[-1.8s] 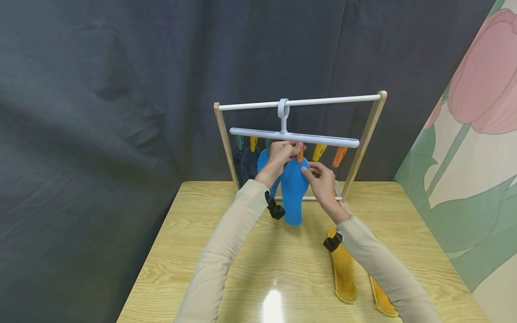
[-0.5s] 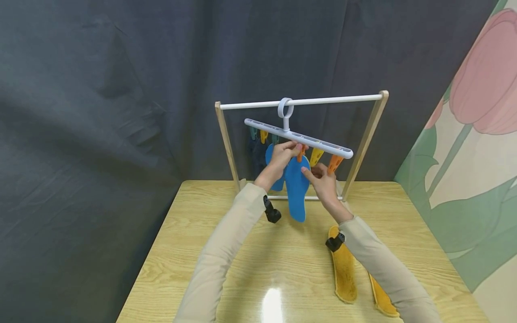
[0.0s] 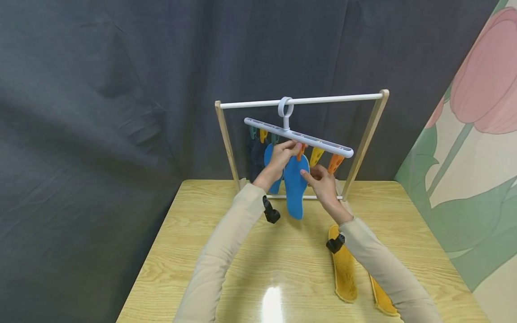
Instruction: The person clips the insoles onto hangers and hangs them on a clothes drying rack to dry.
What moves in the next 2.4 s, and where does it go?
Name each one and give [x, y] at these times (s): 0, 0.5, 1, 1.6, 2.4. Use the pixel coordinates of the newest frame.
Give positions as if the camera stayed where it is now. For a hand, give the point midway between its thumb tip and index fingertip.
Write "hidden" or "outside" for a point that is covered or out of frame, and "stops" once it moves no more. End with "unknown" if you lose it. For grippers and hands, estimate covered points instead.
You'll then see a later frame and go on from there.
right hand: [309, 170] [311, 172] [312, 176] [313, 179] [315, 188]

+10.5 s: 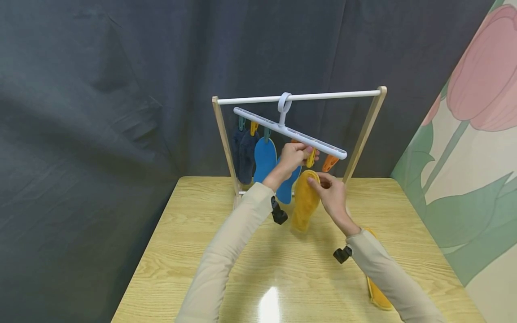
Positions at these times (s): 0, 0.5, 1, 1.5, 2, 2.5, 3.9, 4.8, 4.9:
yellow fleece insole: [305, 200] [304, 197] [303, 194] [303, 193] [302, 191] [301, 190] [304, 184] [311, 182] [310, 182]
left hand: [321, 149] [321, 149] [321, 149] [321, 149] [320, 150] [319, 150] [316, 149] [329, 153] [331, 154]

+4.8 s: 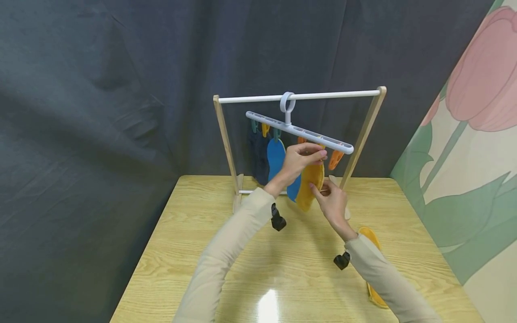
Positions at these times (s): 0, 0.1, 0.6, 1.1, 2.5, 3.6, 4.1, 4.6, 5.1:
yellow fleece insole: [372, 290] [372, 290] [372, 290] [372, 290] [372, 290] [370, 267] [368, 263] [361, 261] [352, 253]
left hand: [329, 152] [331, 153] [337, 152] [340, 153] stops
right hand: [319, 184] [319, 184] [318, 190] [317, 194] [355, 222] [369, 230] [368, 230] [360, 224] [348, 214]

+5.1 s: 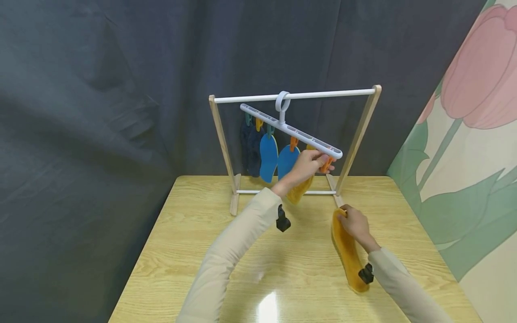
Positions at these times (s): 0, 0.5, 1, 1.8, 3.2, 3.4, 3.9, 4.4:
yellow fleece insole: [348, 251] [339, 242] [333, 229] [316, 213] [311, 202] stops
right hand: [345, 212] [338, 202] [335, 194] [328, 184] [330, 176] stops

